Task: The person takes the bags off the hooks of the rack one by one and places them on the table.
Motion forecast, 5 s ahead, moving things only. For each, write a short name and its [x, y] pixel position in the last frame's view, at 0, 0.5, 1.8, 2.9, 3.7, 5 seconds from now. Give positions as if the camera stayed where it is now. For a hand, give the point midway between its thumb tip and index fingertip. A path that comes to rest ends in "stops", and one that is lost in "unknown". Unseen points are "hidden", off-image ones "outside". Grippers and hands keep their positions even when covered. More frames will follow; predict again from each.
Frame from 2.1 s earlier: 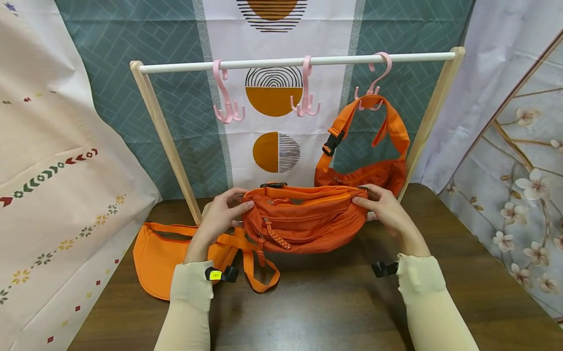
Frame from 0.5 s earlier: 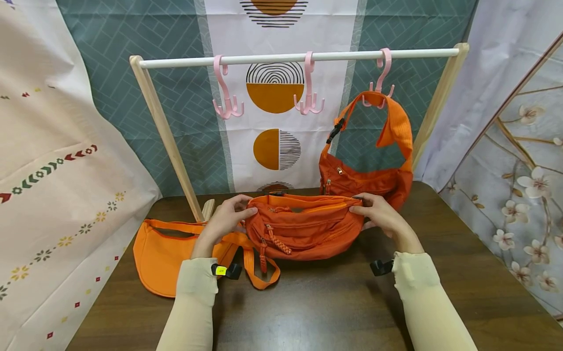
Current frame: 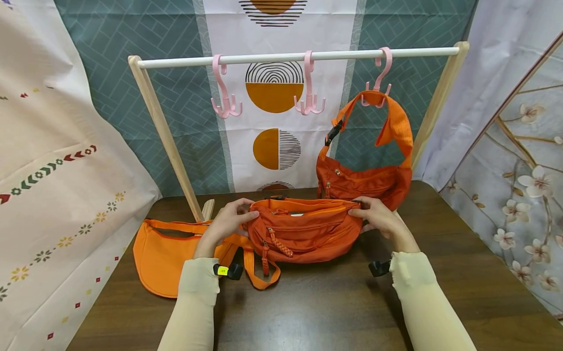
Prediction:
dark orange waist bag: [304, 231] [304, 235] [305, 244] stops
left hand: [255, 209] [255, 214] [255, 227] [255, 226] [259, 216] [266, 202]
right hand: [345, 208] [345, 210] [345, 219] [345, 221] [346, 210] [348, 201]

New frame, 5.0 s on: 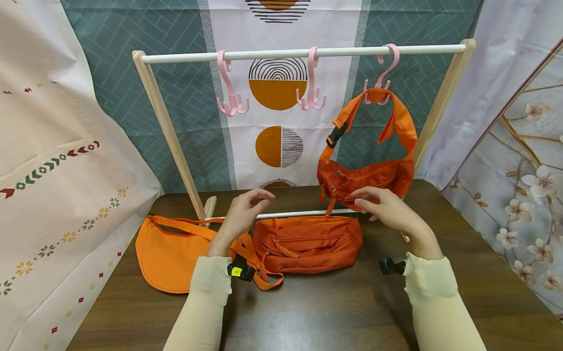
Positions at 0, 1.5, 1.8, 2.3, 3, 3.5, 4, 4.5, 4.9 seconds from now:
left hand: [269, 200] [286, 185] [288, 178] [302, 169] [321, 161] [330, 153] [341, 146] [345, 137] [350, 128]
right hand: [351, 199] [374, 168] [379, 158] [390, 138] [402, 115] [400, 103] [400, 87] [396, 69] [394, 62]

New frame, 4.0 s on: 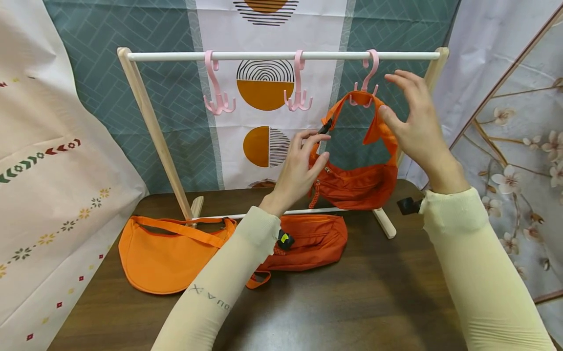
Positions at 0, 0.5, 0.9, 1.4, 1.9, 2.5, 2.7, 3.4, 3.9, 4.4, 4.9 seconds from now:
dark orange waist bag: [354, 185] [354, 185] [354, 185] [354, 185] [354, 185] [354, 185] [354, 185] [362, 193] [345, 200] [341, 199] [331, 194]
left hand: [326, 146] [331, 137] [335, 128] [338, 119] [333, 113] [334, 120] [336, 109] [361, 81] [360, 96] [349, 94] [338, 84]
right hand: [381, 91] [377, 73] [375, 67] [368, 61] [363, 57] [367, 55] [367, 55] [364, 56] [363, 56] [372, 67] [378, 129]

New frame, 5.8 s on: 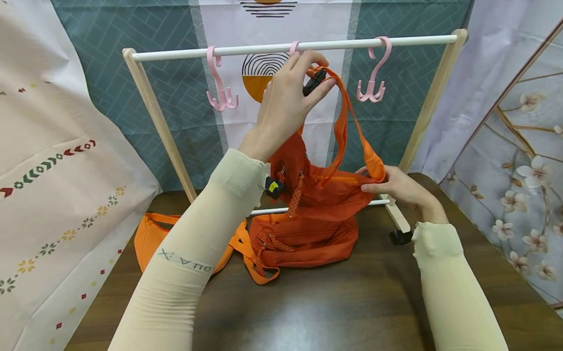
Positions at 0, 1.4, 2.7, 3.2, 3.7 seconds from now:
dark orange waist bag: [318, 191] [370, 156] [384, 194] [404, 191] [429, 194]
left hand: [328, 74] [275, 168] [308, 163] [329, 166] [354, 174]
right hand: [361, 179] [411, 87] [441, 162] [466, 169] [485, 170]

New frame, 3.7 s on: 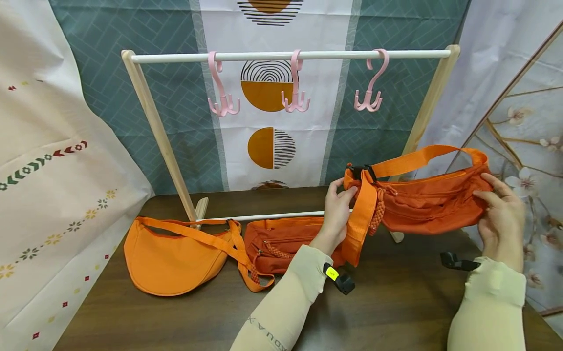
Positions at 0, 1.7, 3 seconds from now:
dark orange waist bag: [424, 202] [406, 226] [408, 228]
left hand: [350, 181] [350, 205] [330, 179]

